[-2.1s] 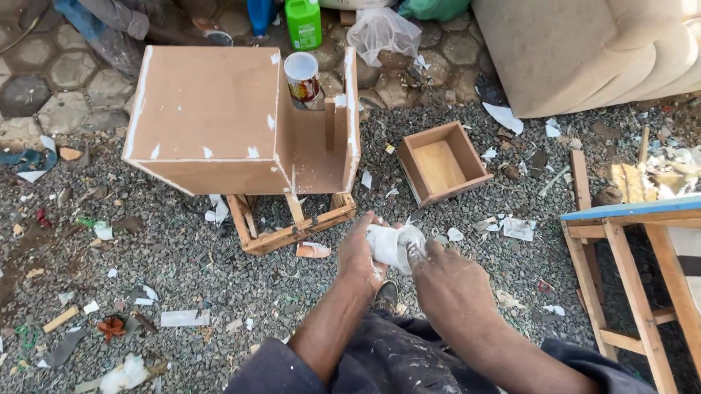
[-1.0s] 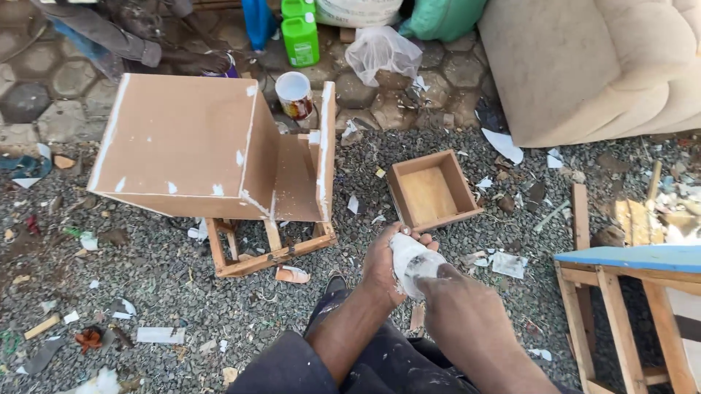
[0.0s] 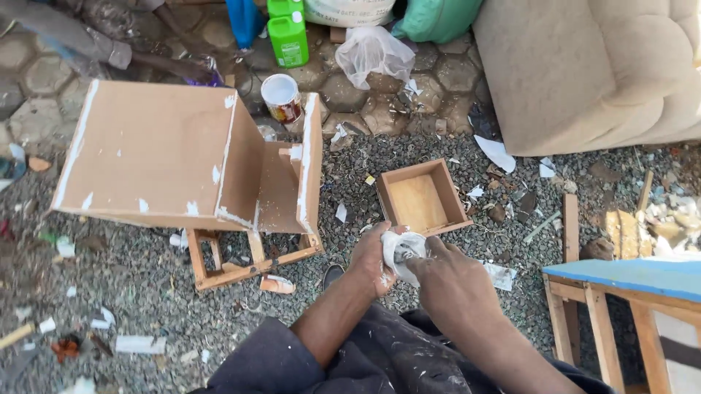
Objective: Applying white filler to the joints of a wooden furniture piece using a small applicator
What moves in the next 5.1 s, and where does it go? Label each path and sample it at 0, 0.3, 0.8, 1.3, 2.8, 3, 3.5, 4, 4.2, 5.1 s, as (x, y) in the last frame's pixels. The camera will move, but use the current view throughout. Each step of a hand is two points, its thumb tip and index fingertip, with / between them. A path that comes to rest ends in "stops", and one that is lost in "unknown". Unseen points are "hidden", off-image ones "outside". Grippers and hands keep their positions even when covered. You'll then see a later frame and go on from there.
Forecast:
white plastic cup of filler: (404, 255) (437, 288) (451, 388) outside outside outside outside outside outside outside
flat mixing stick: (409, 257) (455, 299) outside outside outside outside outside outside outside outside
left hand: (390, 222)/(406, 228) (402, 254)/(419, 268) (403, 368)/(415, 373) outside outside outside outside outside outside outside
right hand: (435, 281)/(411, 265) (483, 316)/(455, 300) outside outside outside outside outside outside outside outside

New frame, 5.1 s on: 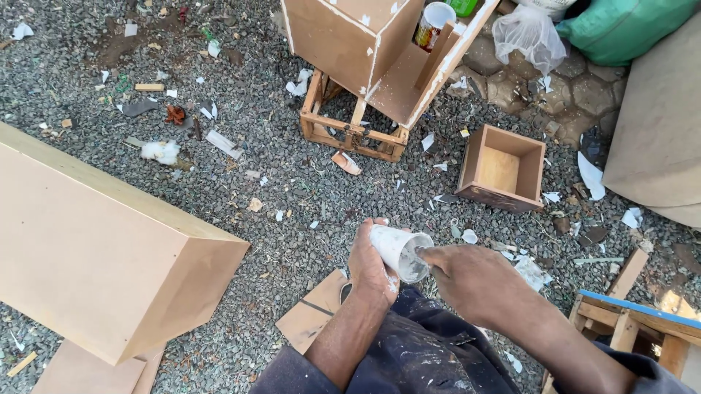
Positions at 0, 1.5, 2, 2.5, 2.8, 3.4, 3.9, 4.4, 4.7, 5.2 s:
white plastic cup of filler: (401, 251) (401, 245) (403, 244) (398, 241) (394, 243) (373, 231) (388, 184) (377, 91) (331, 39) (282, 54)
flat mixing stick: (419, 259) (417, 250) (416, 246) (411, 242) (403, 220) (419, 210) (429, 158) (417, 78) (358, 34) (306, 58)
left hand: (371, 220)/(381, 221) (380, 213)/(389, 215) (378, 218)/(387, 220) (373, 213)/(383, 215) (366, 221)/(387, 220) (341, 210)/(357, 209) (361, 159)/(371, 163) (366, 74)/(374, 81) (320, 50)/(350, 32) (259, 55)/(297, 58)
right hand: (436, 267)/(436, 271) (443, 277)/(411, 261) (437, 272)/(427, 271) (439, 263)/(407, 243) (419, 228)/(416, 183) (386, 236)/(387, 239) (387, 174)/(385, 186) (382, 87)/(381, 98) (333, 51)/(335, 60) (271, 39)/(283, 54)

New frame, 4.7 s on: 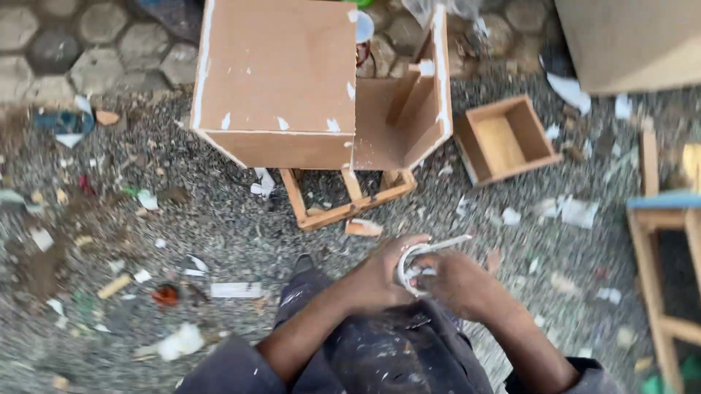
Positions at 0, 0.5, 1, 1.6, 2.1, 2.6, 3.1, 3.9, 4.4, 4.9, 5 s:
white plastic cup of filler: (414, 268) (365, 316) (273, 357) (268, 255) (290, 206) (298, 182) (289, 177) (281, 174) stops
flat mixing stick: (442, 245) (400, 308) (303, 343) (285, 249) (295, 197) (304, 175) (293, 169) (286, 167) stops
left hand: (420, 299)/(423, 240) (347, 345)/(379, 303) (259, 383)/(283, 344) (257, 265)/(275, 248) (289, 220)/(293, 200) (300, 192)/(307, 176) (291, 189)/(296, 175) (281, 186)/(286, 171) stops
right hand: (422, 277)/(414, 268) (360, 331)/(376, 326) (270, 379)/(260, 380) (261, 258)/(262, 267) (310, 212)/(309, 210) (337, 175)/(335, 174) (341, 168)/(340, 168) (335, 170)/(340, 166) (314, 167)/(316, 163) (320, 169)/(322, 169) (321, 169)/(325, 169)

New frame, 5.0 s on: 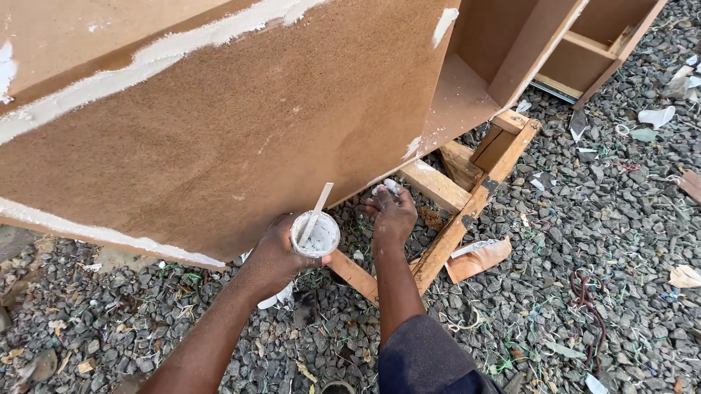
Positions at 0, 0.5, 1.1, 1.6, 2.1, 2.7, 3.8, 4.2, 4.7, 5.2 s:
white plastic cup of filler: (314, 235) (314, 232) (306, 236) (292, 240) (301, 233) (289, 239) (300, 235) (337, 223) (431, 228) (405, 235)
flat mixing stick: (317, 213) (316, 210) (309, 215) (297, 217) (306, 211) (296, 216) (308, 212) (349, 197) (458, 208) (442, 223)
left hand: (337, 262)/(320, 221) (337, 259)/(322, 217) (323, 265)/(315, 224) (313, 269)/(307, 227) (318, 262)/(312, 222) (309, 269)/(306, 231) (314, 266)/(306, 220) (347, 258)/(343, 209) (398, 237)/(401, 216) (393, 213)/(393, 218)
right hand: (381, 189)/(385, 187) (390, 186)/(393, 181) (364, 200)/(365, 194) (326, 223)/(320, 211) (350, 217)/(357, 195) (319, 217)/(330, 204) (289, 263)/(292, 259) (391, 217)/(402, 235) (456, 250)/(457, 235) (425, 246)/(437, 249)

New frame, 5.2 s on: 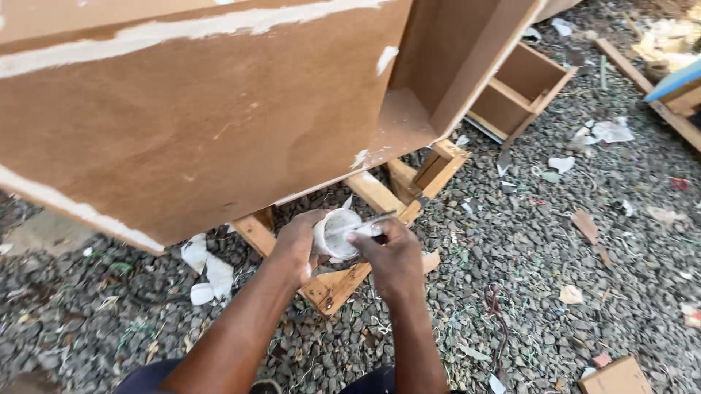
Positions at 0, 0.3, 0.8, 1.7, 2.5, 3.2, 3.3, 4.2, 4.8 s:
white plastic cup of filler: (338, 234) (339, 234) (356, 214) (367, 218) (378, 223) (371, 215) (373, 214) (378, 227) (388, 227)
flat mixing stick: (367, 223) (365, 219) (383, 226) (397, 216) (401, 221) (408, 221) (404, 218) (411, 235) (420, 214)
left hand: (329, 213)/(329, 219) (330, 209)/(329, 214) (343, 187)/(350, 196) (354, 182)/(357, 192) (367, 195)/(368, 199) (362, 185)/(369, 186) (364, 184)/(370, 187) (378, 196)/(384, 199) (377, 202)/(385, 209)
right hand: (350, 242)/(361, 245) (356, 233)/(365, 238) (376, 232)/(382, 228) (398, 217)/(405, 214) (394, 226)/(394, 227) (404, 221)/(405, 219) (399, 225)/(409, 215) (371, 239)/(376, 234) (408, 222)/(416, 228)

